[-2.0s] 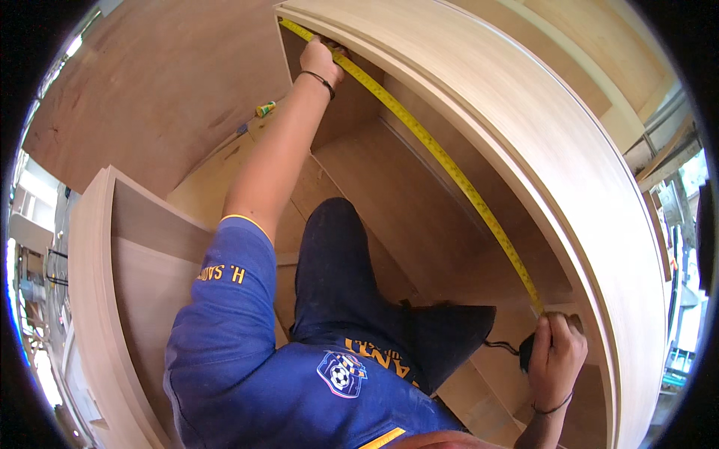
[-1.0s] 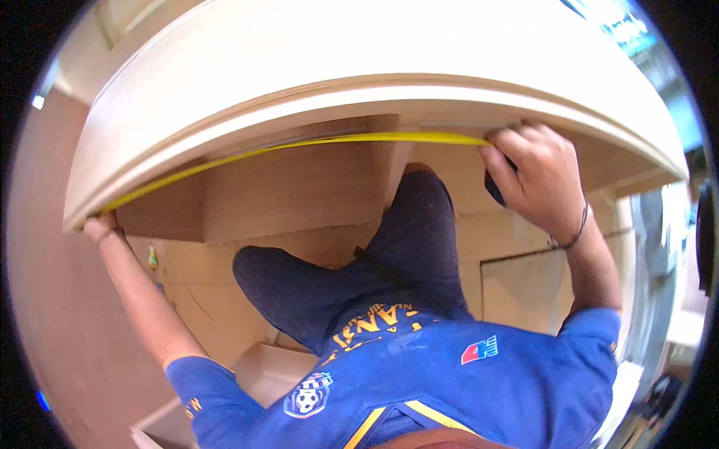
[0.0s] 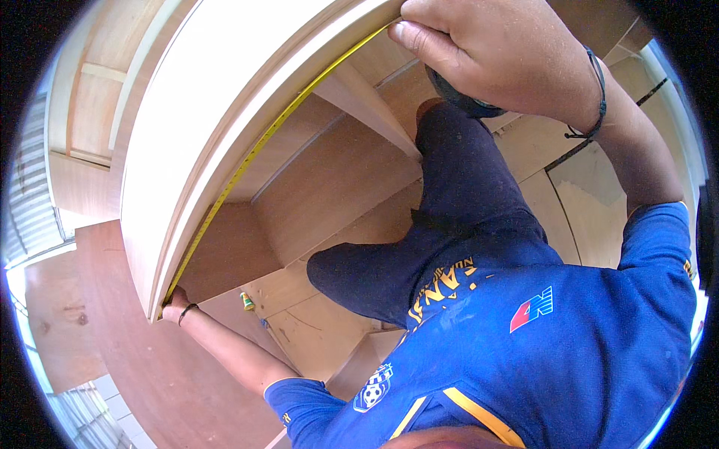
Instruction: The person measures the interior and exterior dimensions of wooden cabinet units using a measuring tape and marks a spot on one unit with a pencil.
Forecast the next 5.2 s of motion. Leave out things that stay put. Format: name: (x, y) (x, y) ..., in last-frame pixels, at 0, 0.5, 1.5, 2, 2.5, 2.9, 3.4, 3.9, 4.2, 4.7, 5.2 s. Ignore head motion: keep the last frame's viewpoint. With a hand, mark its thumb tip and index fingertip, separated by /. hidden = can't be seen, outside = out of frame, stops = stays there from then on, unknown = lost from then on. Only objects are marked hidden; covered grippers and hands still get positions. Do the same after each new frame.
yellow measuring tape with black case: (277, 121) (265, 120) (268, 119) (264, 119) (243, 145) (243, 138) (238, 139) (236, 134) (236, 132) (241, 132) (335, 240)
left hand: (146, 301)/(147, 287) (143, 307)/(144, 295) (148, 301)/(147, 290) (145, 301)/(146, 290) (146, 300)/(145, 289) (145, 297)/(144, 285) (146, 295)/(144, 287) (148, 293)/(144, 285) (146, 294)/(144, 283) (146, 295)/(145, 283) (189, 292)/(195, 292)
right hand: (418, 25)/(464, 41) (414, 27)/(463, 39) (410, 30)/(458, 42) (415, 29)/(458, 40) (413, 25)/(457, 36) (413, 26)/(456, 35) (413, 17)/(445, 26) (418, 16)/(444, 21) (418, 14)/(444, 19) (421, 16)/(452, 26) (476, 197)/(493, 191)

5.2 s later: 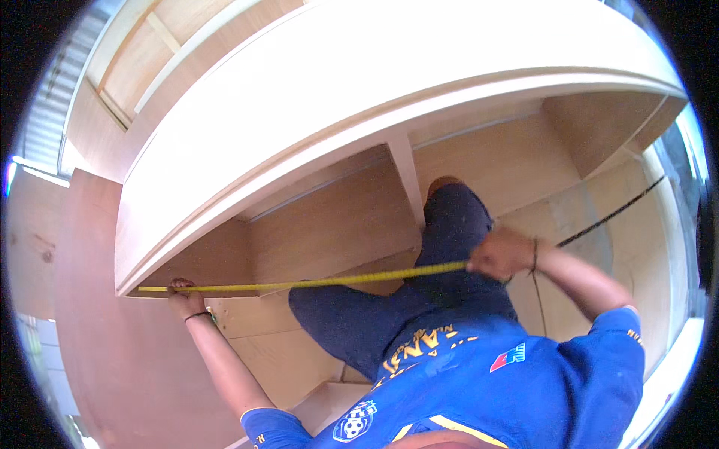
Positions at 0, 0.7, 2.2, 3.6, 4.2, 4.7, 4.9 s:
yellow measuring tape with black case: (335, 281) (342, 285) (291, 190) (293, 167) (292, 168) (287, 173) (287, 173)
left hand: (167, 283)/(174, 286) (234, 276)/(239, 276) (140, 286)/(141, 272) stops
right hand: (471, 270)/(484, 268) (470, 283)/(482, 279) (457, 140)/(473, 129) (479, 146)/(498, 153) stops

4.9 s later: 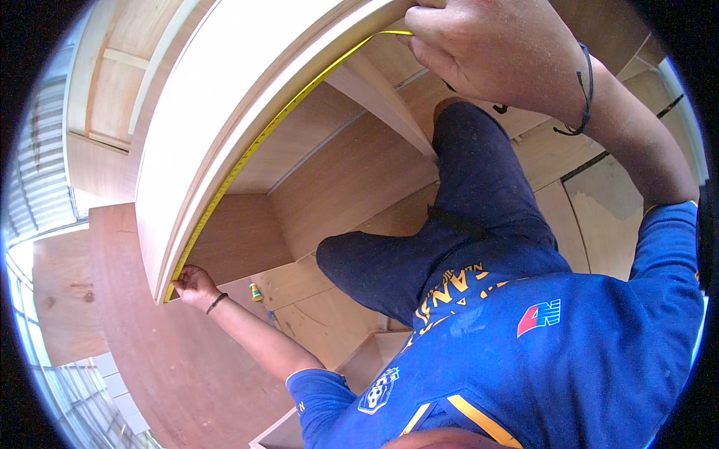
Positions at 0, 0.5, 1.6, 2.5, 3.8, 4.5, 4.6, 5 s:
yellow measuring tape with black case: (263, 135) (263, 135) (359, 243) (329, 226) (359, 217) (355, 219) (354, 218) (366, 210)
left hand: (170, 284)/(169, 274) (169, 284)/(170, 274) (245, 265)/(249, 265) (334, 229)/(339, 225) (372, 222)/(379, 218) (365, 225)/(375, 221) (365, 225)/(376, 220) (371, 216)/(378, 212)
right hand: (444, 39)/(469, 38) (443, 37)/(466, 39) (487, 210)/(474, 196) outside outside outside (251, 4)/outside outside

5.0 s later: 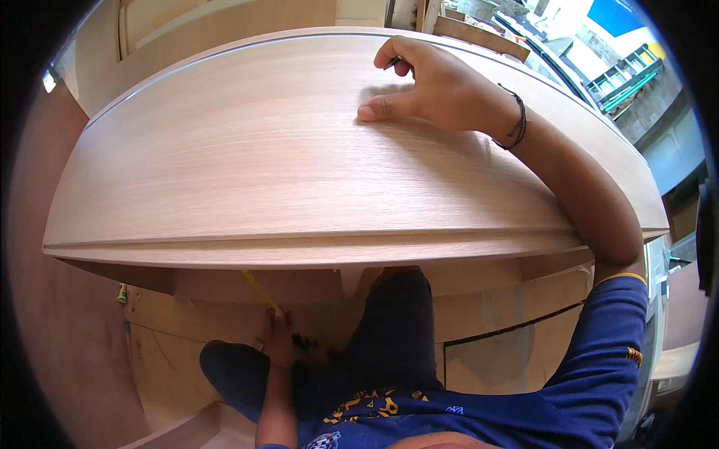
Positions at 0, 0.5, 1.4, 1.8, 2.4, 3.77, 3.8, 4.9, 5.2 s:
short dark pencil: (394, 62) (357, 89) (400, 101) (399, 98) (399, 96) (402, 97) (402, 97) (500, 142) (494, 134)
left hand: (276, 314)/(282, 312) (292, 307)/(292, 305) (272, 311)/(279, 305) stops
right hand: (366, 115)/(383, 65) (339, 154)/(354, 85) (403, 90)/(403, 96) (405, 87)/(404, 94) (408, 85)/(406, 92) (406, 85)/(406, 91) (406, 86)/(406, 92) (503, 131)/(500, 135) (503, 126)/(498, 130)

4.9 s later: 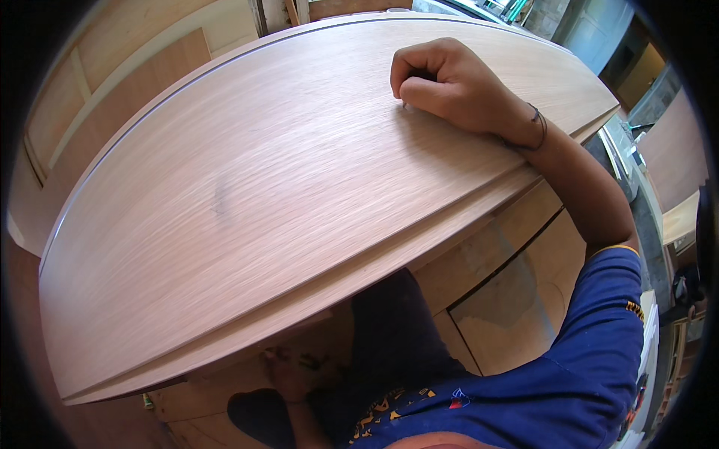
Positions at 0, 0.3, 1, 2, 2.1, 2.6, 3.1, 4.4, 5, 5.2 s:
short dark pencil: (404, 102) (394, 96) (388, 78) (320, 151) (315, 149) (308, 139) (307, 140) (322, 132) (325, 109) (316, 114)
right hand: (403, 88)/(402, 94) (400, 83)/(397, 90) (398, 72)/(391, 76) (324, 141)/(325, 143) (322, 143)/(326, 145) (315, 128)/(318, 132) (313, 130)/(319, 134) (325, 116)/(330, 118) (332, 99)/(331, 108) (321, 102)/(322, 109)

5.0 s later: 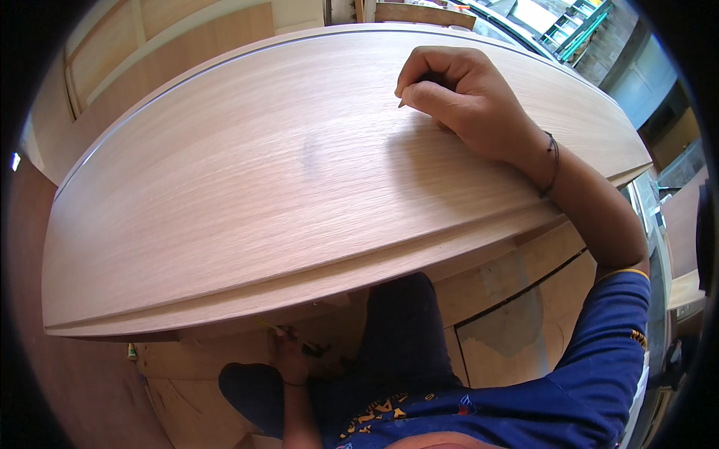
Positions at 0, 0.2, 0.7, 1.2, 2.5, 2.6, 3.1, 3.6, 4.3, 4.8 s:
yellow measuring tape with black case: (289, 336) (290, 337) (367, 361) (393, 353) (401, 325) (402, 322) (424, 291) (369, 299) (459, 272) (475, 289)
left hand: (279, 332)/(286, 328) (288, 333)/(293, 333) (341, 356)/(342, 352) (369, 360)/(371, 353) (459, 315)/(457, 312) (456, 316)/(452, 311) (477, 302)/(470, 300) (467, 305)/(465, 301) (268, 311)/(274, 292) (252, 314)/(256, 296)
right hand: (411, 96)/(407, 104) (401, 96)/(399, 103) (397, 108)/(401, 107) (405, 96)/(398, 95) (523, 199)/(516, 186) (511, 200)/(502, 185) (534, 294)/(537, 276) (474, 303)/(469, 297) (552, 249)/(548, 242) (578, 268)/(575, 260)

